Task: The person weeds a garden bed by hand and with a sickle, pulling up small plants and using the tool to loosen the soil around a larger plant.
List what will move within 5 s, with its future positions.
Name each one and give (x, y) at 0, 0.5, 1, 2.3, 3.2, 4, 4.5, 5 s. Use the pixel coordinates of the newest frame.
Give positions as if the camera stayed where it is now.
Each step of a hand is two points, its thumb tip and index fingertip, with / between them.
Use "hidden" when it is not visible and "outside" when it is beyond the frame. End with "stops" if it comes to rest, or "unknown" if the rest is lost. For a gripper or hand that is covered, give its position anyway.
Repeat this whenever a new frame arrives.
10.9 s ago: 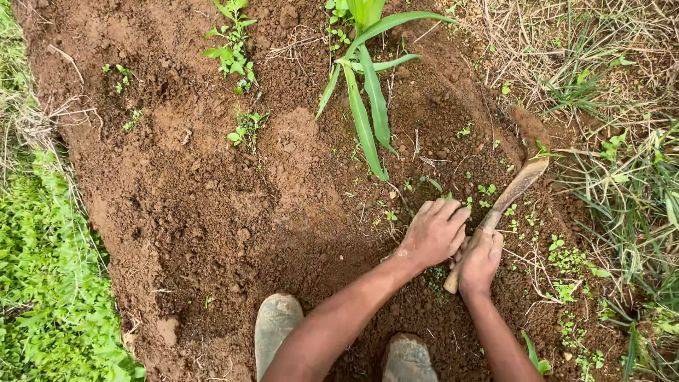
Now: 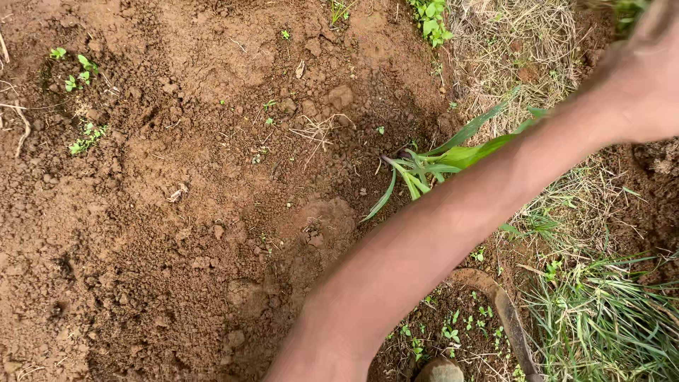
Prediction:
sickle with wooden handle: hidden hidden (421, 120) (312, 132) (347, 161) (300, 186) (370, 107) (365, 210)
bunch of leafy weeds: (630, 15) (584, 167) stops
left hand: (657, 75)/(636, 77) (343, 89)/(338, 58) (292, 150)/(299, 150) (213, 156)/(187, 127) (178, 144)/(154, 115) (121, 125)/(111, 106) (278, 160)/(265, 137) (284, 163)/(244, 135)

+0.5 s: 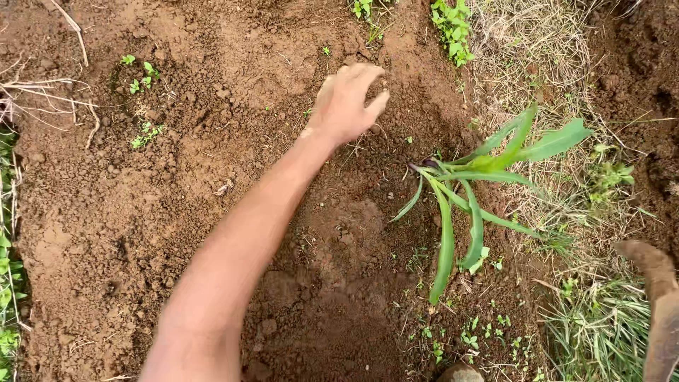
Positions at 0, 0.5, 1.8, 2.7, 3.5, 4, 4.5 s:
sickle with wooden handle: hidden (468, 133) (360, 142) (392, 168) (345, 189) (411, 123) (402, 215)
left hand: (391, 106)/(387, 80) (335, 158)/(341, 159) (265, 160)/(243, 134) (241, 147)/(221, 121) (203, 126)/(190, 111) (324, 167)/(312, 145) (332, 168)/(296, 142)

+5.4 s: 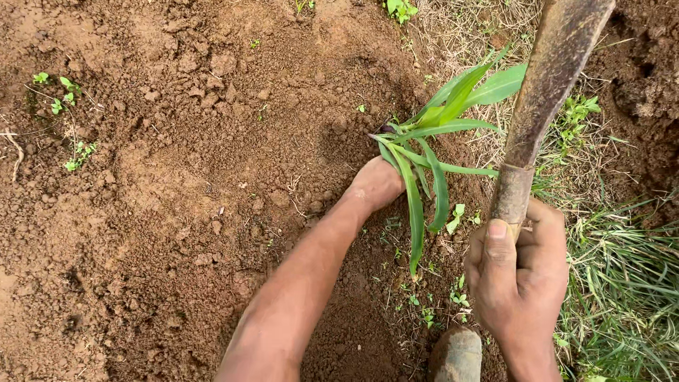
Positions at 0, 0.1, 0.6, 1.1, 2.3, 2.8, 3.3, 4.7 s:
sickle with wooden handle: (534, 117) (536, 121) (511, 126) (488, 126) (309, 185) (339, 113) (341, 159) (640, 147)
left hand: (395, 186)/(410, 174) (398, 178)/(414, 154) (409, 194)/(413, 163) (391, 178)/(389, 136) (160, 112)/(156, 96) (271, 150)/(273, 132) (292, 154)/(263, 136) (415, 191)/(413, 157)
right hand: (495, 224)/(500, 211) (498, 226)/(502, 215) (485, 225)/(488, 213) (466, 221)/(467, 212) (333, 242)/(338, 227) (336, 162)/(335, 161) (351, 238)/(354, 225) (592, 234)/(599, 222)

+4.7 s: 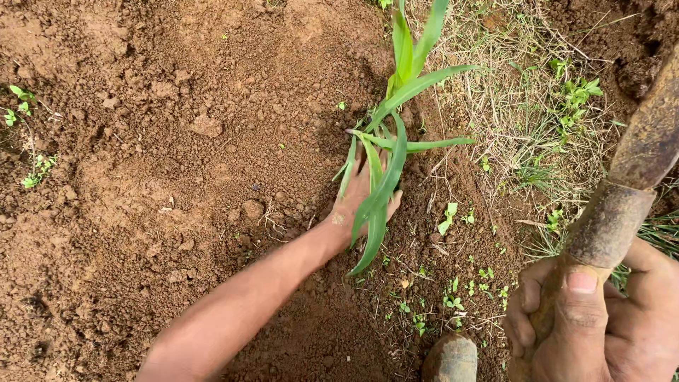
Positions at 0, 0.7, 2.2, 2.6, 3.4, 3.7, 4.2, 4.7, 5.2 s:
sickle with wooden handle: (642, 159) (534, 128) (321, 199) (392, 152) (572, 144) (542, 160) (424, 208) (430, 214) (491, 207)
left hand: (401, 192)/(398, 156) (394, 181)/(402, 154) (220, 147)/(200, 123) (322, 143)/(293, 106) (339, 121)/(356, 104) (364, 153)/(363, 127) (362, 122)/(361, 111) (308, 142)/(338, 104) (365, 277)/(372, 228)
right hand: (584, 267)/(595, 245) (495, 262)/(503, 239) (323, 261)/(322, 256) (376, 276)/(387, 244) (519, 244)/(536, 236) (498, 221)/(505, 221) (403, 253)/(411, 249) (409, 262)/(420, 251) (446, 270)/(457, 263)

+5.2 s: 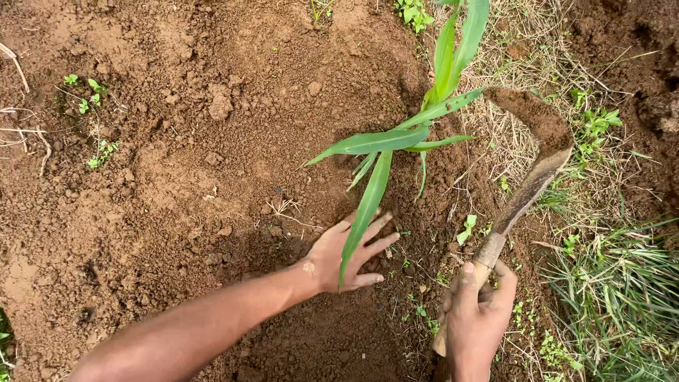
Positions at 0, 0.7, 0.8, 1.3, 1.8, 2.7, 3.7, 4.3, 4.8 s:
sickle with wooden handle: (515, 210) (487, 217) (454, 233) (447, 237) (380, 171) outside outside outside outside
small fine-leaved weed clump: (103, 153) (103, 153) (103, 153) (103, 153) (103, 153) (103, 153) (87, 132) hidden hidden
small broad-leaved weed seedlings: (87, 92) (87, 92) (87, 92) (87, 92) (87, 92) (87, 92) (87, 92) (98, 90) (75, 81)
left hand: (387, 272)/(397, 226) (421, 211)/(420, 189) (387, 207)/(395, 170) (373, 155)/(368, 122) (268, 206)/(267, 171) (76, 271)/(48, 242) (124, 138)/(120, 147) (101, 102)/(115, 117) (84, 85)/(97, 98)
right hand: (468, 266)/(478, 261) (452, 267)/(458, 261) (430, 275)/(433, 269) (423, 280)/(434, 276) unknown

